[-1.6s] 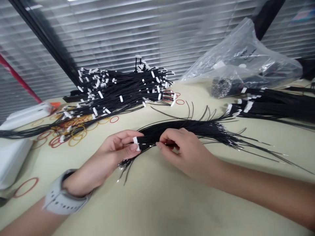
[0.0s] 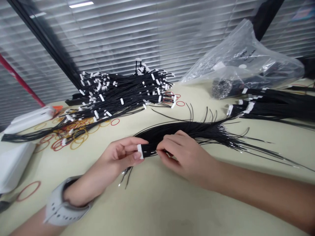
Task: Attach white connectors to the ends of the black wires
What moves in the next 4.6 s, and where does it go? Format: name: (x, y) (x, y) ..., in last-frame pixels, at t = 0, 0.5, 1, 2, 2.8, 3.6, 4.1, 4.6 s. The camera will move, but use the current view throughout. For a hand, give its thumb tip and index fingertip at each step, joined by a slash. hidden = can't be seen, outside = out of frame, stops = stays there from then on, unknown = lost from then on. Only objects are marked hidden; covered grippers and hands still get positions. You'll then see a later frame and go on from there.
black wire harness with white connectors: (186, 131) (187, 132) (188, 133) (188, 133) (186, 132) (187, 134) (200, 142) (192, 133)
left hand: (146, 153)/(149, 143) (149, 154)/(151, 145) (151, 154)/(153, 146) (150, 153)/(153, 143) (149, 153)/(150, 141) (152, 156)/(156, 144) (154, 161)/(159, 151) (148, 152)/(150, 139)
right hand: (161, 149)/(162, 156) (161, 150)/(161, 156) (163, 156)/(164, 160) (158, 152)/(158, 157) (160, 148)/(160, 151) (159, 153)/(160, 158) (152, 166)/(161, 177) (160, 151)/(159, 154)

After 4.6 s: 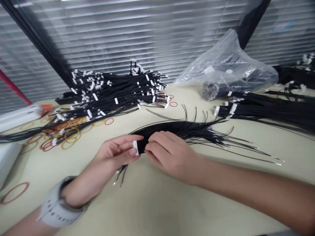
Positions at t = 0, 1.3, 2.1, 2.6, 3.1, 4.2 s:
black wire harness with white connectors: (181, 132) (171, 127) (169, 127) (169, 127) (170, 126) (171, 128)
left hand: (140, 149)/(143, 138) (132, 140)/(133, 132) (130, 142)/(131, 135) (130, 144)/(130, 136) (131, 145)/(130, 136) (133, 147)/(133, 139)
right hand: (152, 149)/(151, 152) (156, 149)/(157, 151) (153, 151)/(155, 153) (158, 145)/(156, 150) (160, 145)/(161, 152) (160, 147)/(159, 153)

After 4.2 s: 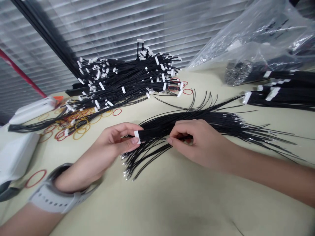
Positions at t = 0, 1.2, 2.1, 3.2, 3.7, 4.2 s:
black wire harness with white connectors: (190, 118) (192, 119) (191, 118) (214, 99) hidden hidden
left hand: (143, 140)/(143, 131) (152, 148)/(153, 138) (151, 143)/(152, 135) (211, 155)/(201, 103) (201, 139)/(193, 104) (201, 139)/(192, 103)
right hand: (174, 140)/(174, 147) (167, 147)/(168, 154) (164, 147)/(161, 150) (173, 103)/(195, 109) unknown

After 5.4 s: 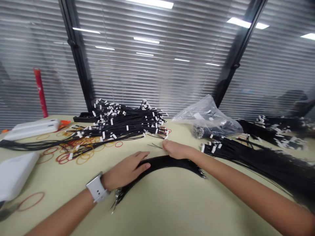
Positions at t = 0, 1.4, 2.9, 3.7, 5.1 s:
left hand: (149, 163)/(151, 153) (144, 155)/(148, 146) (144, 168)/(143, 152) unknown

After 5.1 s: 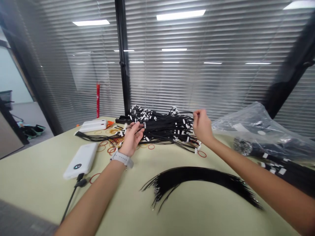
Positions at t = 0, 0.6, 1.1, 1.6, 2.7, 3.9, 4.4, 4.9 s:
thin black wire harness with white connectors: (170, 119) (195, 149) (196, 153) (198, 156) (202, 160) stops
single black wire: hidden hidden hidden hidden (209, 179) (219, 171) stops
left hand: (139, 123)/(142, 122) (162, 141)/(164, 148) unknown
right hand: (195, 115)/(193, 114) (231, 146)/(230, 147) (183, 177)/(181, 178) (174, 182)/(173, 186) (175, 177)/(175, 181) (182, 164)/(185, 171) stops

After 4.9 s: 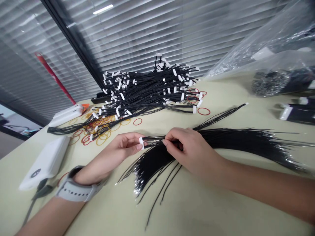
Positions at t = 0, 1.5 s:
thin black wire harness with white connectors: (196, 128) (215, 124)
single black wire: (225, 138) (261, 139)
left hand: (146, 144)/(149, 142) (167, 138)/(170, 137)
right hand: (168, 142)/(170, 148) (179, 131)/(178, 137)

